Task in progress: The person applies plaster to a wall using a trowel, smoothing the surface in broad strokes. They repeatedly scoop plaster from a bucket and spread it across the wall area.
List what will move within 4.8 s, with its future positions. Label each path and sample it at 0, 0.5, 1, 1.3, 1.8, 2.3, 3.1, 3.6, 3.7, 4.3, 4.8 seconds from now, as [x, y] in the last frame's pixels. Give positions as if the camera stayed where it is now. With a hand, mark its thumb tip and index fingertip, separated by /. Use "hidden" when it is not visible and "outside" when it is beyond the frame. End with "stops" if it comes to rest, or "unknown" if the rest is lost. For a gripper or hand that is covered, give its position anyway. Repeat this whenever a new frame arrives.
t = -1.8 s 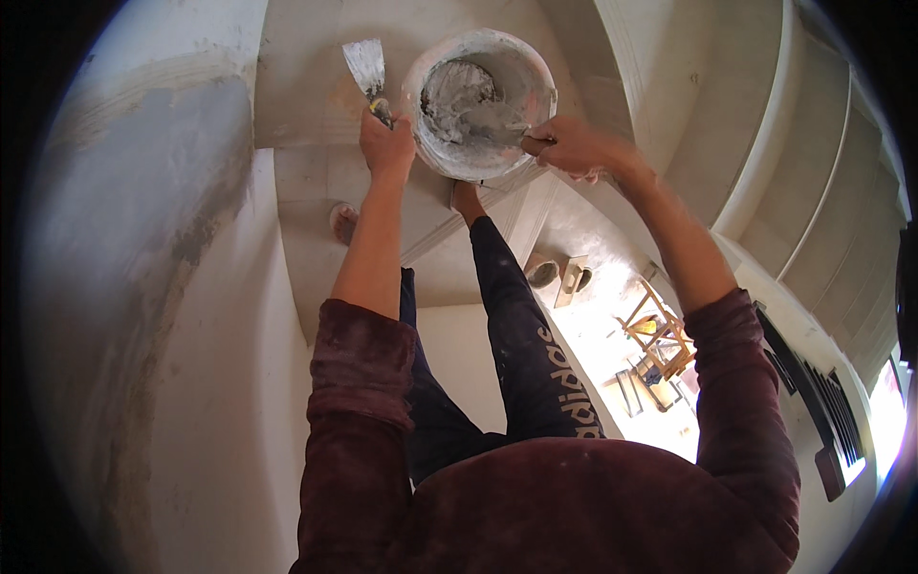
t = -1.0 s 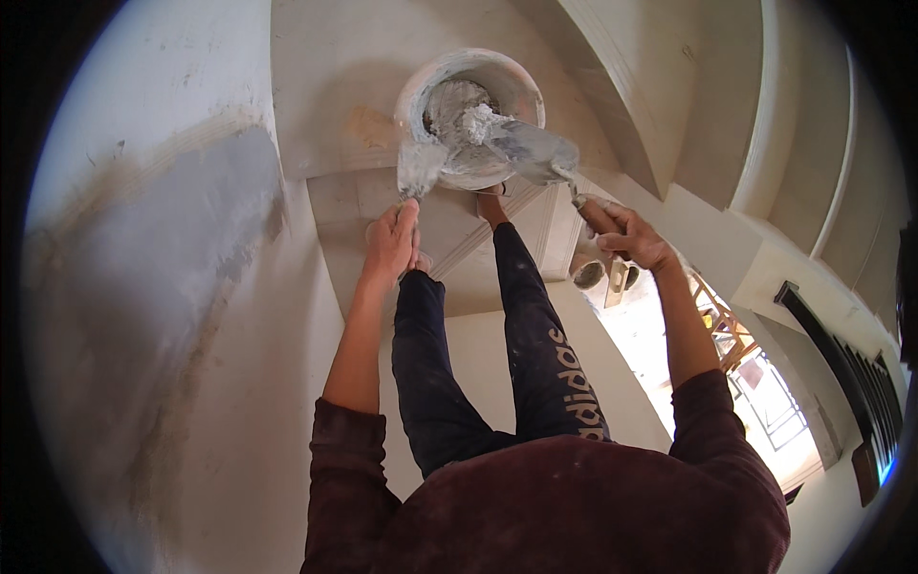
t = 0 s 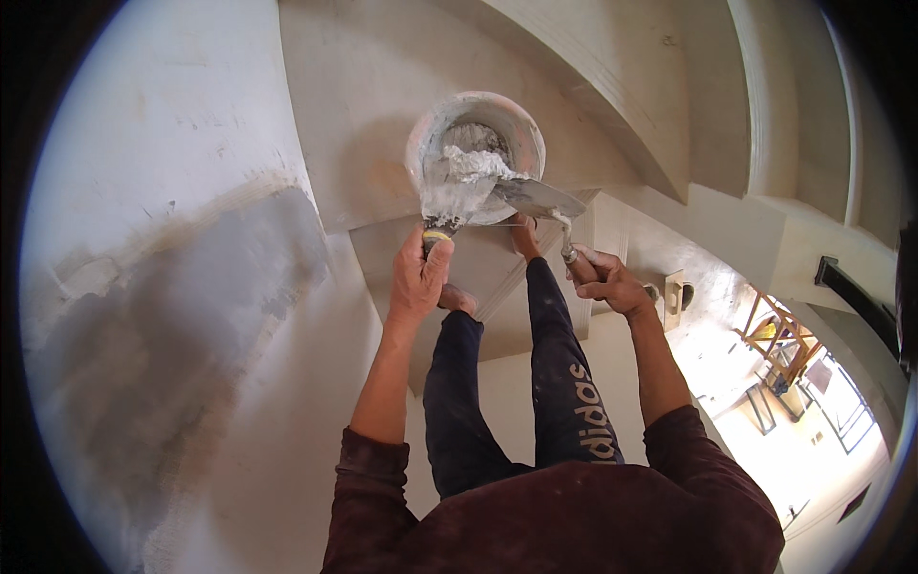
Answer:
putty knife with black and yellow handle: [442, 222] [430, 218] [452, 216] [455, 208] [455, 212] [457, 247] hidden hidden hidden hidden hidden
metal trowel with wooden handle: [556, 212] [526, 186] [537, 219] [530, 217] [504, 181] [506, 185] [510, 192] stops
left hand: [447, 240]/[443, 248] [403, 228]/[438, 252] [434, 205]/[461, 241] [444, 201]/[460, 236] [469, 231]/[440, 212] [464, 271]/[462, 234] outside outside stops
right hand: [579, 295]/[565, 247] [545, 248]/[542, 214] [568, 303]/[555, 271] [557, 292]/[545, 263] [511, 210]/[511, 207] [504, 293]/[468, 256] unknown

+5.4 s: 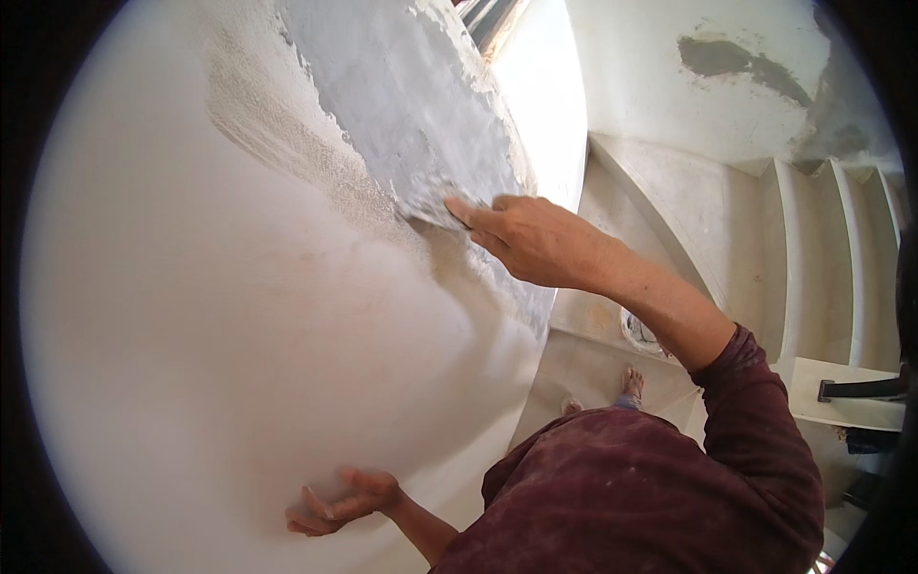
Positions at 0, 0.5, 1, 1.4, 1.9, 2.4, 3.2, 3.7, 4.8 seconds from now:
putty knife with black and yellow handle: [470, 221] [523, 214] [484, 274] [463, 228] [437, 1] [454, 214] [463, 108] [473, 210] [479, 254]
left hand: [338, 473]/[301, 488] [334, 470]/[304, 487] [333, 470]/[302, 489] [340, 471]/[311, 487] [342, 471]/[313, 486] [354, 470]/[310, 487] [358, 471]/[307, 479] [354, 479]/[300, 484] [349, 478]/[309, 503]
right hand: [481, 236]/[462, 203] [510, 201]/[523, 230] [482, 274]/[463, 244] [447, 225]/[431, 194] outside/[400, 4] [446, 215]/[416, 191] [448, 109]/[444, 104] [483, 219]/[459, 197] [474, 257]/[450, 233]

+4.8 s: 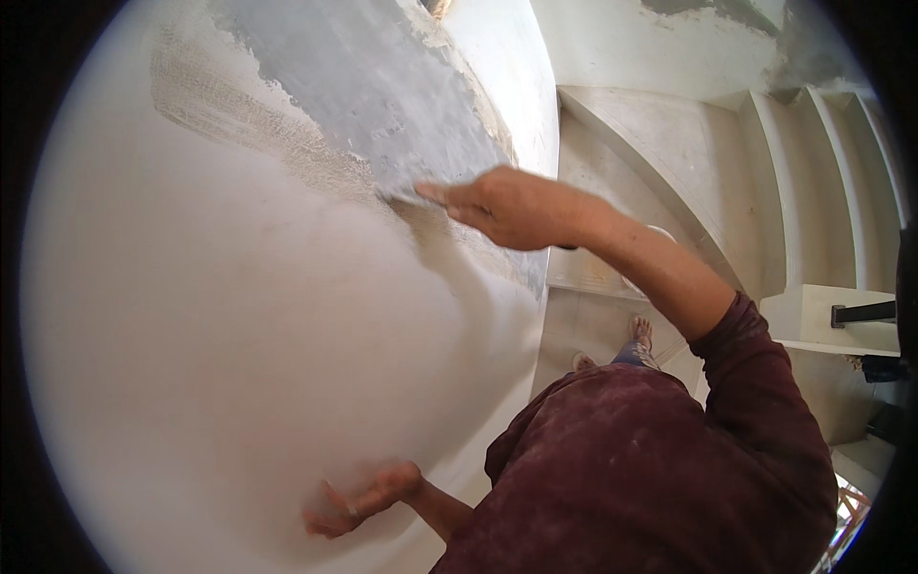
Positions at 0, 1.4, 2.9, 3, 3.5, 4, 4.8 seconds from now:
putty knife with black and yellow handle: [459, 208] [453, 118] [400, 116] [444, 188] [430, 93] [425, 53] [534, 257]
left hand: [359, 470]/[320, 504] [370, 472]/[322, 485] [366, 457]/[314, 472] [367, 456]/[313, 478] [372, 439]/[315, 461] [372, 432]/[315, 453] [365, 469]/[309, 492]
right hand: [453, 211]/[425, 192] [442, 120]/[422, 96] [387, 123]/[362, 105] [442, 190]/[415, 173] [431, 100]/[408, 81] [411, 54]/[384, 41] [525, 237]/[520, 257]

